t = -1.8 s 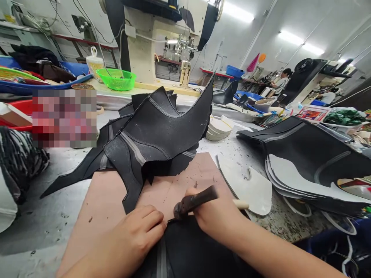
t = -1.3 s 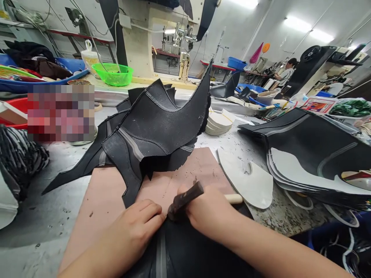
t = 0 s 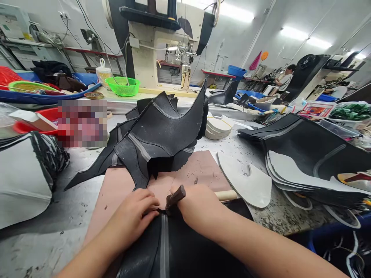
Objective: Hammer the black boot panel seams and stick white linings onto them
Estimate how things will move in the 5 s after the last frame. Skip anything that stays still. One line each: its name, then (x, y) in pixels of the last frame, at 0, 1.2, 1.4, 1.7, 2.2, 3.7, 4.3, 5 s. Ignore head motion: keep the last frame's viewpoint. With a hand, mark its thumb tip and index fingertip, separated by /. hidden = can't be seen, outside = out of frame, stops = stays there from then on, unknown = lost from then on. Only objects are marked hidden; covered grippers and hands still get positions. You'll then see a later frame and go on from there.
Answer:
hammer with wooden handle: (191, 198) (189, 199) (190, 196) (187, 196) (181, 192) (185, 207) (176, 204) (173, 193)
black boot panel: (181, 249) (178, 253) (178, 252) (177, 251) (177, 258) (174, 258) (172, 260) (169, 262)
left hand: (156, 208)/(160, 213) (150, 213)/(158, 217) (150, 214)/(157, 221) (151, 218)/(158, 222) (147, 219)/(154, 226) (145, 218)/(149, 225) (143, 230)/(146, 236) (133, 253)/(145, 247)
right hand: (183, 200)/(178, 204) (185, 203)/(177, 200) (183, 200)/(176, 201) (175, 200)/(170, 205) (168, 196)/(167, 199) (181, 206)/(173, 210) (165, 203)/(163, 208) (160, 201)/(158, 204)

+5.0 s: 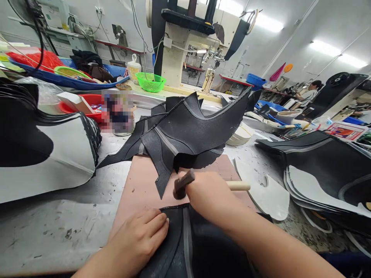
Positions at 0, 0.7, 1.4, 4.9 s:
hammer with wooden handle: (199, 185) (193, 192) (187, 199) hidden
black boot panel: (196, 246) (196, 249) (196, 259) outside
left hand: (164, 231)/(171, 229) (163, 228)/(170, 227) (163, 232)/(167, 231) outside

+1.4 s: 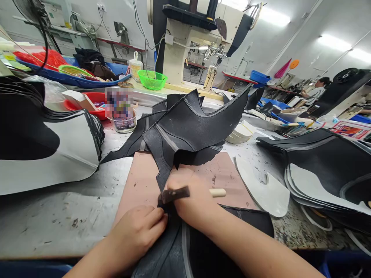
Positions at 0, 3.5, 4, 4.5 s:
black boot panel: (194, 249) (370, 243) hidden hidden
left hand: (163, 223)/(167, 222) outside unknown

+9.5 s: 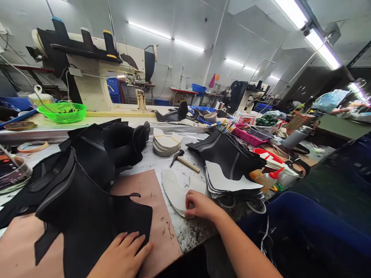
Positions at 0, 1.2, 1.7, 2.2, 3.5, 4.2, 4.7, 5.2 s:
black boot panel: (93, 220) (85, 220) stops
white U-shaped lining: (181, 193) (159, 218) outside outside (113, 275) (102, 275) (103, 270) (107, 274)
left hand: outside/(156, 246) (138, 225)/(144, 188) outside/(95, 266) outside/(81, 262) (83, 272)/outside (81, 276)/(89, 254) (73, 240)/(63, 256) (83, 258)/(91, 248)
right hand: (187, 213)/(188, 208) outside/(163, 262) outside outside (145, 229)/(144, 207) outside/(106, 241) unknown

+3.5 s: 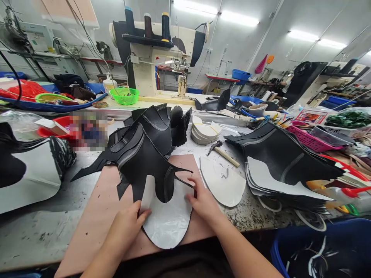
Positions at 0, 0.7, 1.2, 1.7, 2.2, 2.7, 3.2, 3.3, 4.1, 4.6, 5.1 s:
white U-shaped lining: (166, 219) (158, 215) (154, 211) (158, 215) (158, 212) (156, 222) (159, 226) stops
clear plastic backing film: hidden hidden hidden hidden hidden hidden hidden hidden (170, 235) (168, 231) (165, 229)
left hand: (146, 209)/(142, 215) (146, 211)/(148, 199) (140, 186)/(134, 194) (146, 200)/(149, 196) (142, 201)/(146, 185) (144, 202)/(146, 184) (148, 205)/(151, 187) (155, 212)/(151, 186) (165, 252)/(164, 237) (159, 250)/(161, 236) (157, 223)/(160, 227)
right hand: (188, 195)/(187, 178) (162, 219)/(161, 194) unknown

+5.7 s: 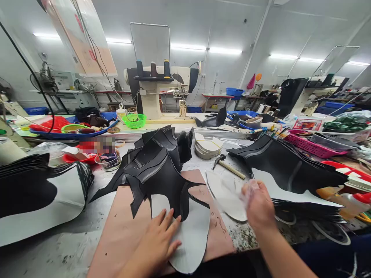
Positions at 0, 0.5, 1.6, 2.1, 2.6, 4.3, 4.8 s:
black boot panel: (169, 189) (166, 186) (190, 168) (268, 160) (268, 154) (276, 155) (276, 155)
white U-shaped lining: (187, 232) (181, 230) (206, 201) (275, 183) (275, 178) (276, 182) (276, 182)
black boot panel: (159, 145) (159, 145) (159, 145) (159, 145) (150, 157) (161, 186) (163, 186)
left hand: (177, 237)/(179, 215) (170, 219)/(169, 199) unknown
right hand: (250, 182)/(248, 190) (176, 212)/(173, 193) (200, 189)/(199, 179) (274, 161)/(269, 164) (250, 160)/(254, 158) unknown

